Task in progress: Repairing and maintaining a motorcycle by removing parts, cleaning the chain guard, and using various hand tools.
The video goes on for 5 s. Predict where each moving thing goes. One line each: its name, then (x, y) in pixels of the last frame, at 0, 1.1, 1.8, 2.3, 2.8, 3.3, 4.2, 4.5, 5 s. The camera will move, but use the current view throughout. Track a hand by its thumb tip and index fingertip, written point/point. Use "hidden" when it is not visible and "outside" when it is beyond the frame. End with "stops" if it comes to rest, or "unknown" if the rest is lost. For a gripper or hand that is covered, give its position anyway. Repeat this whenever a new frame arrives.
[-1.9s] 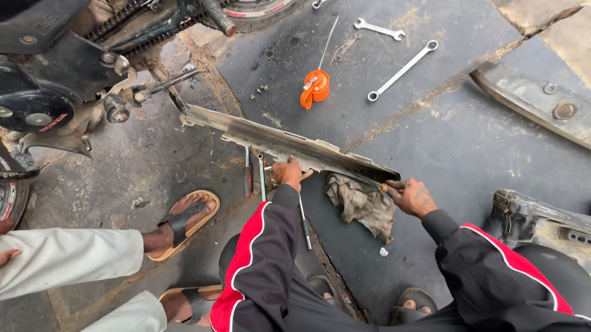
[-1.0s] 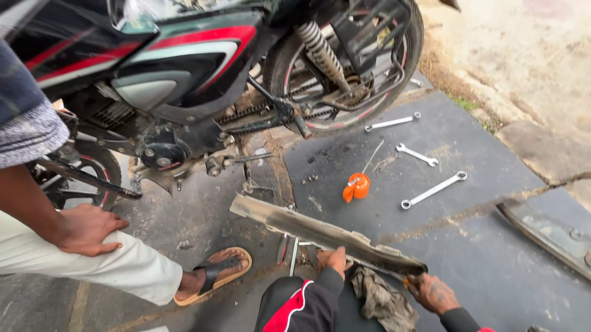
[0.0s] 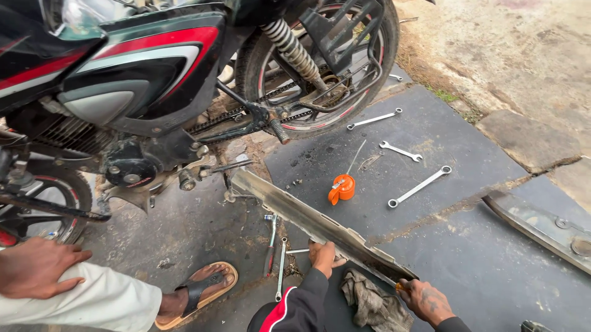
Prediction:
long grey metal chain guard: (320, 227) (311, 231) (311, 224) (322, 225) (326, 222) (314, 194) (308, 191) stops
orange-handled screwdriver: (397, 286) (386, 283) (406, 291) (381, 284) (413, 290) (380, 271) (374, 271) stops
left hand: (331, 244)/(322, 244) (318, 245)/(311, 247) (321, 238)/(309, 241) (335, 242)/(327, 245) (334, 239)/(321, 238) (332, 234)/(319, 230) (329, 233)/(318, 231) (328, 233)/(317, 231) (324, 230)/(308, 224)
right hand: (400, 292)/(403, 284) (390, 291)/(388, 274) (410, 294)/(412, 287) (384, 284)/(385, 275) (417, 292)/(419, 290) (386, 283)/(383, 266) (380, 282)/(379, 267) (380, 286)/(378, 270) (377, 280)/(376, 266)

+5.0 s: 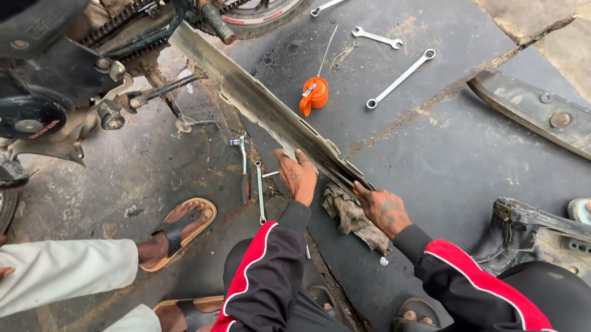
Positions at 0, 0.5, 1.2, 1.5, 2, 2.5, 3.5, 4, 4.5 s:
long grey metal chain guard: (273, 114) (271, 115) (270, 118) (272, 114) (272, 113) (272, 119) (270, 88) (287, 70) (268, 78)
orange-handled screwdriver: (355, 190) (367, 196) (363, 198) (352, 187) (354, 189) (366, 194) (368, 187) (361, 182) (364, 186)
left hand: (297, 152)/(278, 150) (299, 151)/(288, 150) (297, 153)/(286, 151) (300, 153)/(288, 152) (300, 153)/(289, 154) (299, 153)/(288, 153) (304, 143)/(290, 146) (318, 141)/(304, 139) (310, 140)/(296, 141)
right hand: (357, 195)/(355, 181) (367, 197)/(366, 188) (364, 201)/(361, 188) (357, 194)/(356, 179) (358, 195)/(357, 182) (368, 198)/(366, 186) (369, 190)/(369, 182) (364, 188)/(363, 171) (363, 192)/(363, 181)

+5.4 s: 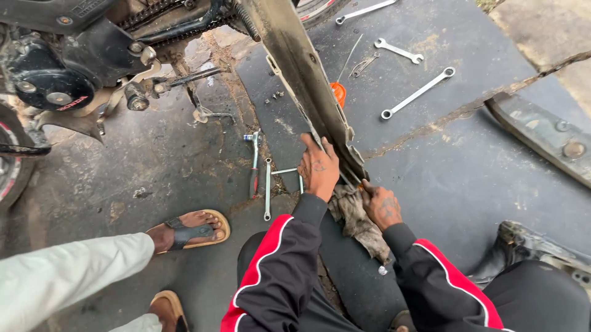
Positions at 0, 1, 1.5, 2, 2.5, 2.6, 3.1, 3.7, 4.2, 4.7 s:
long grey metal chain guard: (306, 78) (313, 81) (310, 74) (319, 76) (312, 77) (308, 77) (307, 77) (307, 81) (300, 77) (305, 74)
orange-handled screwdriver: (361, 186) (359, 188) (375, 206) (367, 204) (363, 196) (366, 204) (368, 209) (370, 203) (371, 205) (370, 196)
left hand: (324, 141)/(309, 139) (329, 139)/(315, 138) (329, 138)/(312, 134) (331, 139)/(317, 134) (329, 140)/(310, 132) (328, 139)/(311, 133) (328, 138)/(312, 134) (327, 138)/(309, 120) stops
right hand: (366, 191)/(365, 181) (364, 193)/(366, 184) (376, 215)/(378, 200) (372, 213)/(374, 199) (367, 210)/(370, 194) (368, 213)/(371, 198) (369, 218)/(372, 202) (371, 213)/(373, 197) (370, 212)/(373, 196) (371, 202)/(376, 190)

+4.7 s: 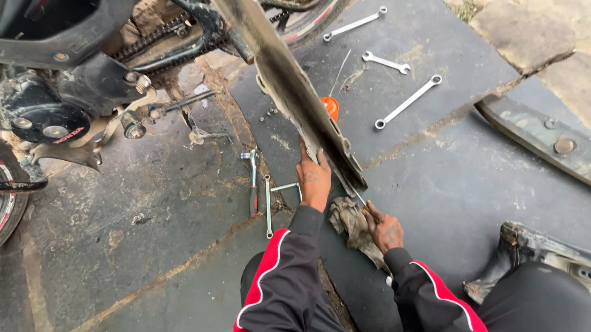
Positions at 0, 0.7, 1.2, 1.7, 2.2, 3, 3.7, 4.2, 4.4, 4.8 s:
long grey metal chain guard: (292, 92) (304, 93) (306, 94) (318, 122) (330, 177) (342, 183) (351, 185) (313, 132) (308, 144) (283, 138)
orange-handled screwdriver: (365, 205) (376, 213) (391, 219) (418, 219) stops
left hand: (321, 151)/(302, 135) (325, 148)/(305, 131) (326, 150)/(310, 135) (350, 174)/(336, 166) (355, 193)/(355, 175) (356, 187)/(354, 169) (362, 186)/(359, 167) (357, 172)/(356, 180) (329, 163)/(326, 168) (320, 163)/(317, 176)
right hand: (366, 211)/(370, 198) (373, 216)/(378, 207) (405, 229)/(407, 201) (401, 182)/(421, 142) (419, 178)/(423, 136) (417, 173)/(427, 138) (418, 175)/(417, 151) (403, 163)/(408, 140) (428, 173)/(431, 173) (421, 229)/(429, 218)

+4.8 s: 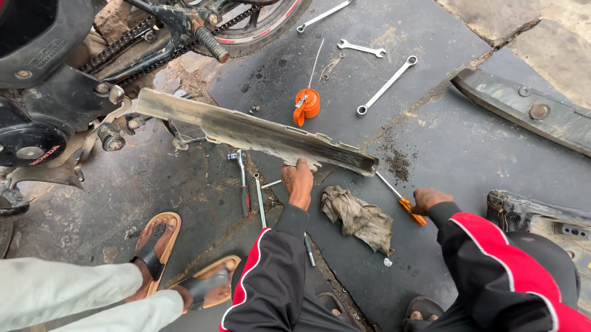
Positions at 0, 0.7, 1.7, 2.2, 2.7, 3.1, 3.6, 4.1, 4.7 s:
long grey metal chain guard: (263, 136) (278, 127) (263, 120) (265, 118) (268, 112) (269, 116) (268, 110) (268, 111) (274, 111)
orange-handled screwdriver: (403, 200) (416, 174) (381, 201) (377, 202) (376, 199) (378, 204) (383, 201) (378, 202) (374, 200)
left hand: (303, 157)/(301, 170) (304, 159)/(305, 172) (301, 155)/(300, 162) stops
right hand: (410, 210)/(417, 199) (425, 183)/(432, 176) (390, 206)/(390, 200) (385, 208)/(385, 200) (385, 208)/(385, 199) (383, 209)/(384, 201) (393, 212)/(388, 199) (397, 218)/(383, 203) (390, 222)/(376, 207)

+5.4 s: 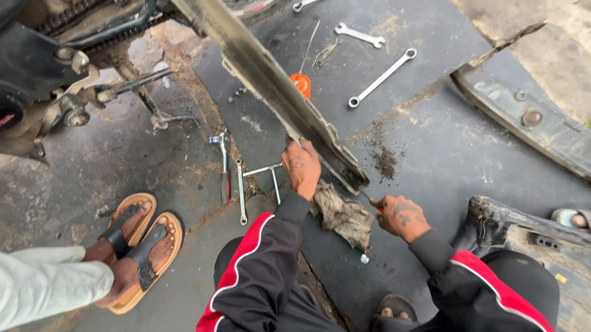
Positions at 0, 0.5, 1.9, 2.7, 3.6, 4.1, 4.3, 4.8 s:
long grey metal chain guard: (276, 92) (270, 97) (255, 113) (259, 103) (260, 99) (259, 104) (263, 105) (267, 113)
left hand: (305, 138)/(301, 144) (303, 142)/(299, 146) (282, 138)/(277, 143) (287, 142)/(274, 144) stops
right hand: (379, 215)/(380, 206) (382, 217)/(379, 205) (382, 205)/(374, 194) (378, 211)/(371, 196) (371, 211)/(369, 195) (383, 220)/(379, 200) (371, 211)/(367, 189) (374, 205)/(367, 183)

